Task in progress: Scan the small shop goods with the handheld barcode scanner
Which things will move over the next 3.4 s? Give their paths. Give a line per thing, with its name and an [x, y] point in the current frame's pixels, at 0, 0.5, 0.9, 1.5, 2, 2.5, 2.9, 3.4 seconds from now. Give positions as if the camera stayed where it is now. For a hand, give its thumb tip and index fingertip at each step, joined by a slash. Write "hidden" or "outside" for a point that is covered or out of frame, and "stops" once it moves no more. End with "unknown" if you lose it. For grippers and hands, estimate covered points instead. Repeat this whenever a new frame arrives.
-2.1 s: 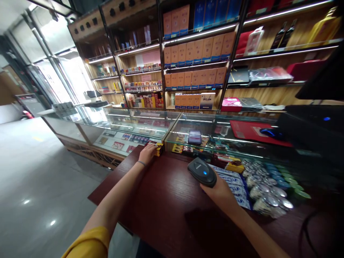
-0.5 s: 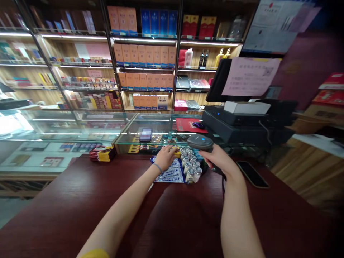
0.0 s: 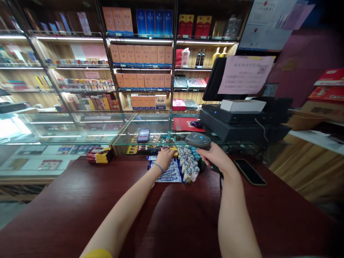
black handheld barcode scanner: [198, 140] [190, 140] [172, 144] [144, 167] [144, 168] [143, 167] [143, 164] [144, 164]
small red and yellow box: [170, 150] [148, 151] [131, 153] [123, 157] [122, 157] [119, 156] [97, 151] [98, 151]
left hand: [174, 155]/[176, 155] [152, 153]/[151, 149] [130, 155]/[126, 156] [121, 160]/[118, 161] [121, 159]/[118, 161] [117, 158]/[116, 161] [94, 154]/[96, 150] [100, 157]/[104, 154]
right hand: [195, 151]/[201, 150] [187, 150]/[188, 146] [167, 153]/[170, 148] [145, 177]/[147, 162] [145, 179]/[147, 167] [144, 176]/[145, 165] [142, 174]/[143, 163] [143, 173]/[143, 160]

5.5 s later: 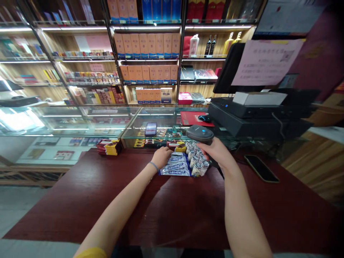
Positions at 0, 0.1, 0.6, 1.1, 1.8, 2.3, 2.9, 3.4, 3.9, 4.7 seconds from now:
black handheld barcode scanner: hidden [200, 134] [177, 141] [152, 164] [154, 160] [155, 159] [155, 162] [158, 157] [171, 152] [199, 141]
blue and white stick packet: [171, 154] [170, 154] [143, 155] [137, 155] [132, 152] [107, 162] [103, 158] stops
left hand: [170, 154]/[174, 153] [169, 152]/[172, 151] [142, 153]/[144, 151] [132, 158]/[136, 157] [129, 154]/[132, 152] [104, 163]/[108, 163] [106, 162]/[108, 156] [106, 162]/[107, 154] [140, 156]/[143, 153] [175, 161]/[177, 158]

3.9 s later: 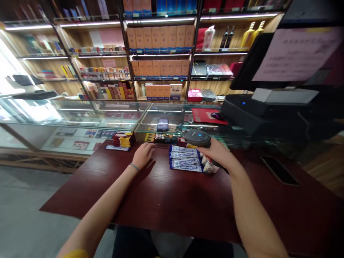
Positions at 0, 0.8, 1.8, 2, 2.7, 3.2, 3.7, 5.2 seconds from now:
black handheld barcode scanner: [186, 147] [217, 137] [174, 151] [176, 150] [174, 150] [174, 151] [175, 151] [233, 133]
blue and white stick packet: [184, 150] [184, 150] [156, 150] [156, 149] [129, 147] [115, 156] [115, 152] [117, 152]
left hand: [153, 150]/[155, 146] [187, 156]/[189, 154] [157, 147]/[158, 147] [157, 147]/[158, 147] [129, 149]/[132, 146] [115, 158]/[119, 157] [117, 155]/[120, 153] [190, 146]/[195, 141]

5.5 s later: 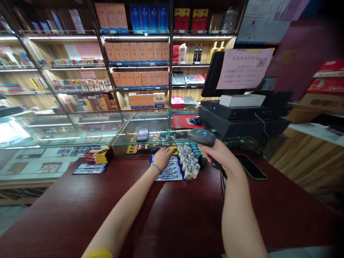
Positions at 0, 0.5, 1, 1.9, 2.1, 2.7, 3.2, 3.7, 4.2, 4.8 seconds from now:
black handheld barcode scanner: [202, 137] [190, 135] [157, 152] [147, 164] [149, 161] [152, 157] [154, 156] [166, 145] [189, 138] [200, 136]
small red and yellow box: [170, 149] [146, 151] [129, 155] [125, 155] [121, 152] [98, 151] [101, 150] [100, 149] stops
left hand: [169, 155]/[174, 151] [147, 155]/[145, 151] [127, 159]/[125, 160] [123, 158]/[120, 159] [118, 156]/[116, 154] [93, 157]/[99, 153] [100, 160]/[103, 151] [104, 152]/[105, 147] [159, 152]/[162, 147] [174, 154]/[175, 153]
right hand: [197, 147]/[204, 148] [185, 146]/[190, 145] [156, 161]/[158, 149] [150, 174]/[150, 163] [150, 171]/[150, 162] [151, 167]/[153, 154] [152, 163]/[154, 152] [162, 155]/[164, 151] [186, 149]/[192, 149] [196, 147]/[202, 147]

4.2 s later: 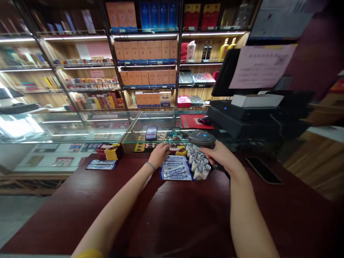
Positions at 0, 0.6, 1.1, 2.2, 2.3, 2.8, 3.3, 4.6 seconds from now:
black handheld barcode scanner: [202, 138] [214, 137] [202, 138] [157, 163] [157, 162] [159, 160] [161, 158] [181, 144]
small red and yellow box: [178, 149] [179, 150] [157, 149] [134, 154] [134, 153] [120, 150] [107, 147] [109, 146]
left hand: [168, 151]/[171, 146] [183, 154]/[185, 153] [155, 152]/[153, 151] [131, 156]/[129, 158] [130, 156]/[129, 158] [119, 153]/[117, 151] [107, 152]/[112, 148] [134, 152]/[134, 143]
right hand: [199, 149]/[205, 150] [210, 148]/[216, 148] [198, 148]/[203, 147] [159, 173]/[159, 162] [159, 172]/[159, 162] [159, 170]/[160, 161] [160, 168]/[161, 159] [178, 154]/[178, 147]

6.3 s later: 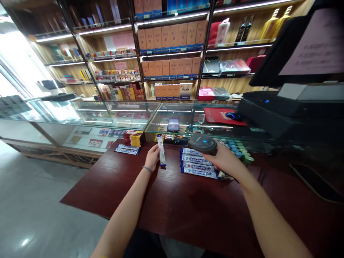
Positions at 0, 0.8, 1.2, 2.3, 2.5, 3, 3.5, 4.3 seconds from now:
black handheld barcode scanner: [203, 143] [182, 158] [183, 153] [185, 154] [186, 154] [197, 145] [230, 138] [247, 136]
blue and white stick packet: [161, 151] [161, 149] [151, 145] [125, 153] [125, 153] [125, 152] [128, 152] [128, 152]
left hand: [162, 148]/[163, 145] [159, 154]/[161, 149] [149, 148]/[152, 145] [126, 154]/[128, 153] [127, 154]/[128, 152] [134, 150]/[135, 144] [181, 153]/[183, 147] [195, 156]/[196, 155]
right hand: [202, 154]/[201, 142] [184, 168]/[184, 155] [185, 164]/[185, 155] [185, 163]/[185, 154] [186, 163]/[186, 154] [197, 155]/[196, 146] [227, 151]/[230, 148] [241, 149]/[250, 151]

